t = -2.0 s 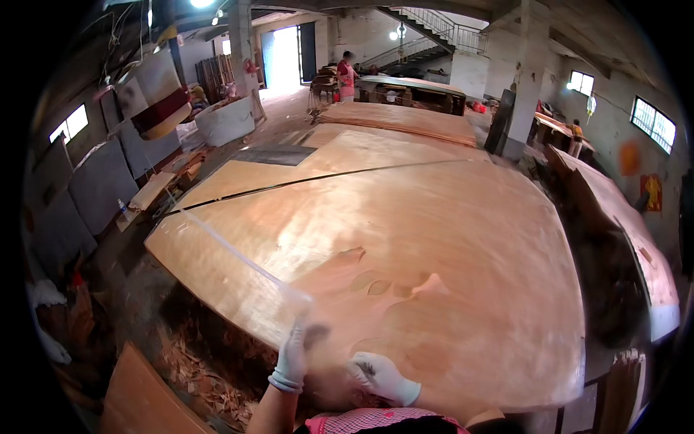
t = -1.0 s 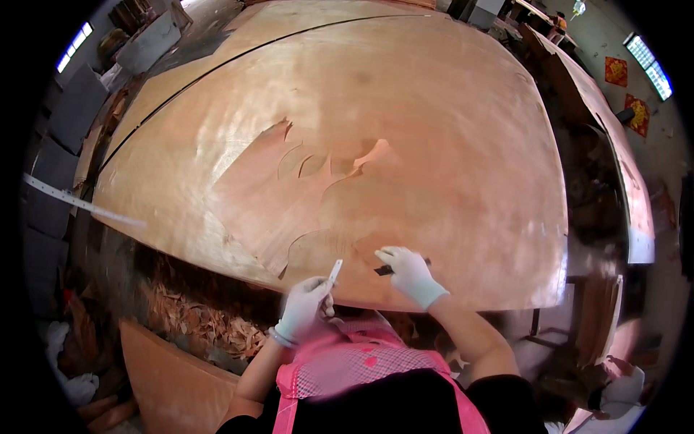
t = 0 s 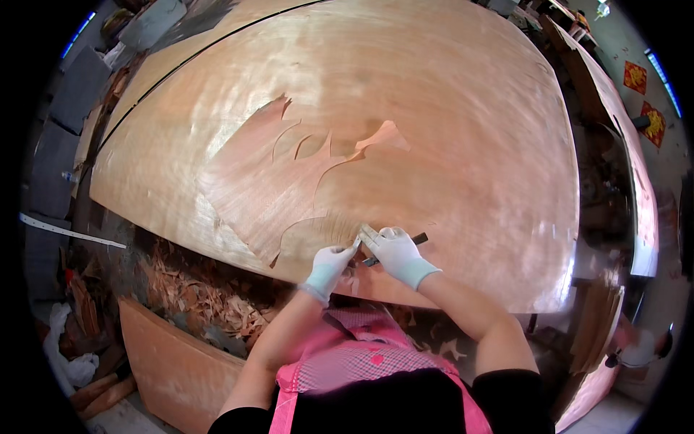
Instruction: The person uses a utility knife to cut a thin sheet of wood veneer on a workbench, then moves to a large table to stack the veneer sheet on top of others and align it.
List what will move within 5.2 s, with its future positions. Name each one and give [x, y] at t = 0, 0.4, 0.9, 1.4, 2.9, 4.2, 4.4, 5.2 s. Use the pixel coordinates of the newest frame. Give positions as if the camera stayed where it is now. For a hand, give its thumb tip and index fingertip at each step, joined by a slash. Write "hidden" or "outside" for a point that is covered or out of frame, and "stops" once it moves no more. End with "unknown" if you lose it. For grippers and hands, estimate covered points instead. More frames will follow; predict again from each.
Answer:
utility knife: [395, 250] [395, 252] [437, 248] [437, 281] [407, 288] [439, 260] [424, 249] [395, 269]
left hand: [354, 246]/[354, 256] [321, 260]/[309, 265] [396, 267]/[396, 273] [400, 269]/[397, 283] [366, 281]/[359, 293] [422, 228]/[408, 232] [387, 214]/[376, 213] [252, 271]/[245, 261]
right hand: [378, 255]/[365, 232] [379, 267]/[356, 251] [440, 250]/[431, 237] [424, 284]/[405, 262] [385, 288]/[370, 266] [434, 258]/[429, 229] [431, 255]/[426, 224] [404, 273]/[396, 242]

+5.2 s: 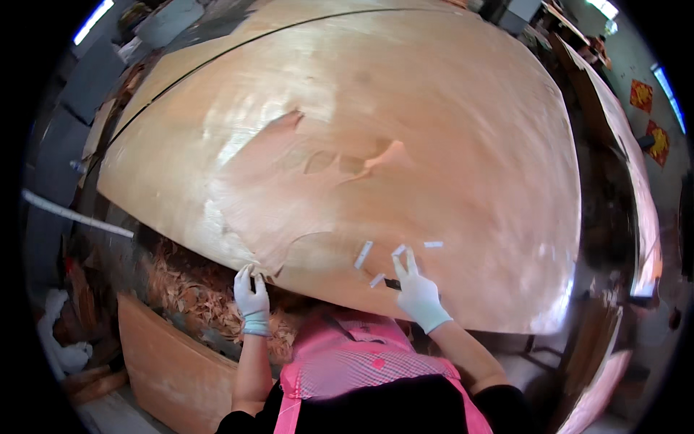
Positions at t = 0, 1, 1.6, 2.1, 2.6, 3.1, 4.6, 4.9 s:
utility knife: [397, 285] [313, 290] [293, 252] hidden hidden hidden [113, 148] [107, 138]
jagged veneer offcut: [282, 195] [284, 182] [222, 228] [134, 268] [109, 277] [83, 252] [105, 122] [104, 118]
left hand: [258, 276]/[251, 266] [258, 225]/[242, 212] [180, 251]/[180, 251] [126, 305]/[125, 302] [109, 319]/[110, 318] [83, 288]/[85, 289] [92, 135]/[94, 135] [103, 129]/[104, 126]
right hand: [405, 290]/[400, 259] [312, 290]/[306, 263] [292, 255]/[279, 234] [203, 264]/[190, 250] [143, 260]/[135, 257] [104, 229]/[99, 229] [109, 150]/[115, 145] [104, 140]/[109, 135]

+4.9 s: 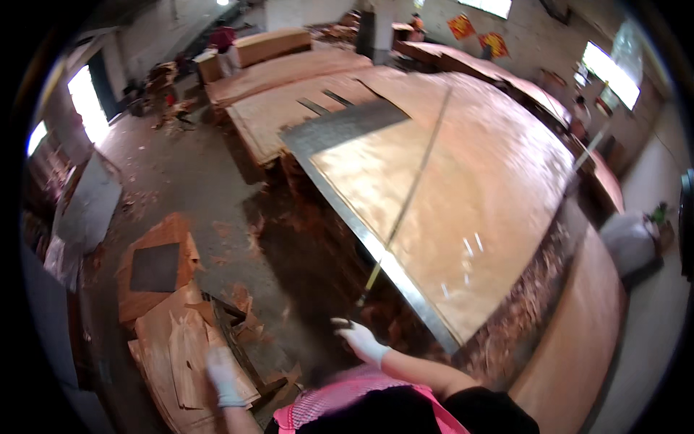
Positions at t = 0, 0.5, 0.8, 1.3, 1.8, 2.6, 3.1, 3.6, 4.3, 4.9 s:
utility knife: [342, 322] hidden hidden hidden hidden [375, 185] hidden hidden [462, 332] hidden
large patched veneer sheet: [455, 179] [455, 179] [469, 178] [469, 176] [461, 195] [487, 175] [493, 194] [507, 221] [523, 218] [590, 312]
long thin black rod: [410, 195] [396, 184] [424, 172] [444, 188] [440, 203] [465, 174] [507, 151] hidden hidden outside
left hand: [219, 360]/[210, 355] [321, 343]/[315, 354] [336, 336]/[330, 345] [342, 320]/[334, 328] [336, 311]/[331, 310] [336, 310]/[332, 312] [388, 305]/[389, 312] [393, 306]/[392, 313] [416, 366]/[407, 370] [451, 374]/[448, 379]
right hand: [336, 332]/[329, 321] [453, 332]/[463, 325] [455, 343]/[447, 349] [462, 352]/[461, 356] [460, 315]/[458, 314] [362, 190]/[365, 187] [489, 288]/[486, 290] [466, 357]/[456, 358] [458, 322]/[450, 327] [554, 427]/outside

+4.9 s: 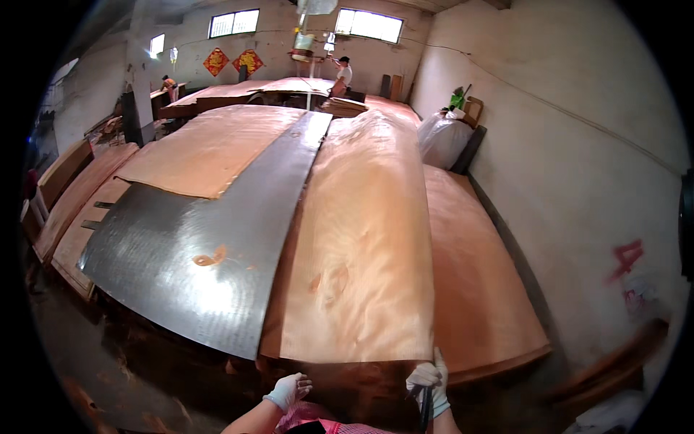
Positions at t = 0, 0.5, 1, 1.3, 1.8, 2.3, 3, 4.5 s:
large patched veneer sheet: [363, 228] [419, 247] [456, 253] [481, 263] [486, 263] [479, 260] [468, 294] [466, 299]
long thin black rod: [426, 407] [507, 385] [543, 368] [557, 360] hidden hidden [551, 356] [549, 385]
left hand: [300, 373]/[306, 377] [336, 350]/[347, 353] [350, 355]/[355, 348] [380, 367]/[383, 364] [416, 367]/[418, 366] [433, 371]/[434, 370] [437, 375]/[435, 379] [478, 371]/[472, 364]
right hand: [440, 347]/[442, 374] [511, 341]/[515, 340] [544, 339]/[547, 352] [558, 334]/[560, 344] [552, 328]/[551, 333] [548, 328]/[547, 332] [544, 335]/[542, 340] [535, 351]/[536, 350]

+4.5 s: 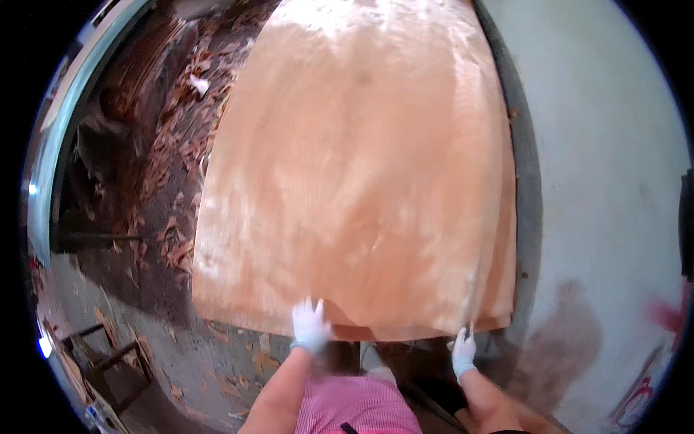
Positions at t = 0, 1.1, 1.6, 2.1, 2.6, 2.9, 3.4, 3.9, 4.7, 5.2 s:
large patched veneer sheet: [352, 163] [388, 134] [370, 95] stops
long thin black rod: [439, 410] [520, 191] [419, 119] [295, 150] [267, 204] [185, 211] [177, 203] [134, 190] [48, 193] [42, 194]
left hand: [323, 319]/[316, 301] [306, 307]/[297, 296] [327, 349]/[326, 342] [271, 426]/[272, 422] [203, 431]/[204, 428] [188, 423]/[190, 419] [170, 411]/[173, 407] [153, 399]/[156, 395] [134, 403]/[139, 401] [97, 342]/[104, 347]
right hand: [463, 328]/[470, 321] [493, 347]/[496, 350] [424, 304]/[415, 311] [297, 359]/[303, 363] [234, 326]/[244, 330] [207, 364]/[219, 366] [195, 359]/[210, 363] [164, 338]/[177, 344] [82, 315]/[85, 308] [78, 247]/[81, 241]

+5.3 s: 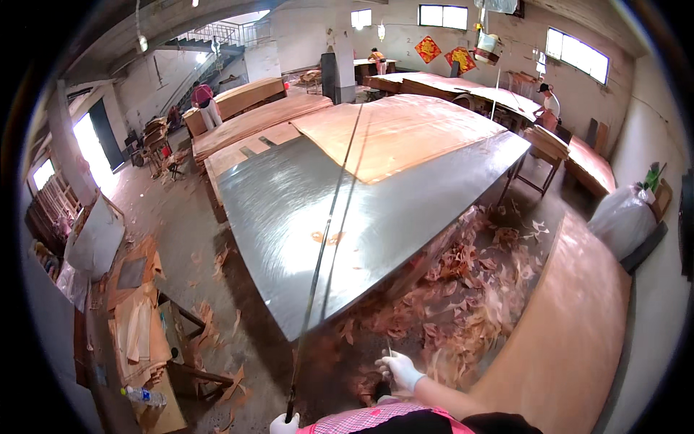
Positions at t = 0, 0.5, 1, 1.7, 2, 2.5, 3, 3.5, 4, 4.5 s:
utility knife: [389, 354] [391, 281] [396, 221] [376, 189] [367, 185] [374, 156] [422, 210] [423, 274] [356, 316] [290, 350]
long thin black rod: [325, 239] [331, 200] [336, 174] [319, 178] [313, 181] [311, 176] [327, 166] [373, 164] [352, 200] [316, 228]
large knotted veneer sheet: [396, 132] [396, 132] [396, 132] [392, 140] [392, 136] [398, 125] [410, 142] [409, 165] [371, 190] [329, 195]
left hand: [296, 414]/[292, 418] [307, 366]/[304, 371] [326, 311]/[325, 317] [346, 308]/[346, 316] [347, 312]/[344, 320] [348, 307]/[346, 314] [332, 295]/[331, 303] [321, 274]/[327, 288] [279, 317]/[273, 331] [255, 339]/[251, 337]
right hand: [383, 359]/[382, 352] [385, 284]/[385, 289] [387, 220]/[383, 220] [383, 177]/[380, 180] [365, 173]/[365, 183] [370, 146]/[374, 151] [413, 201]/[419, 205] [413, 272]/[414, 280] [344, 314]/[348, 323] [295, 343]/[293, 353]

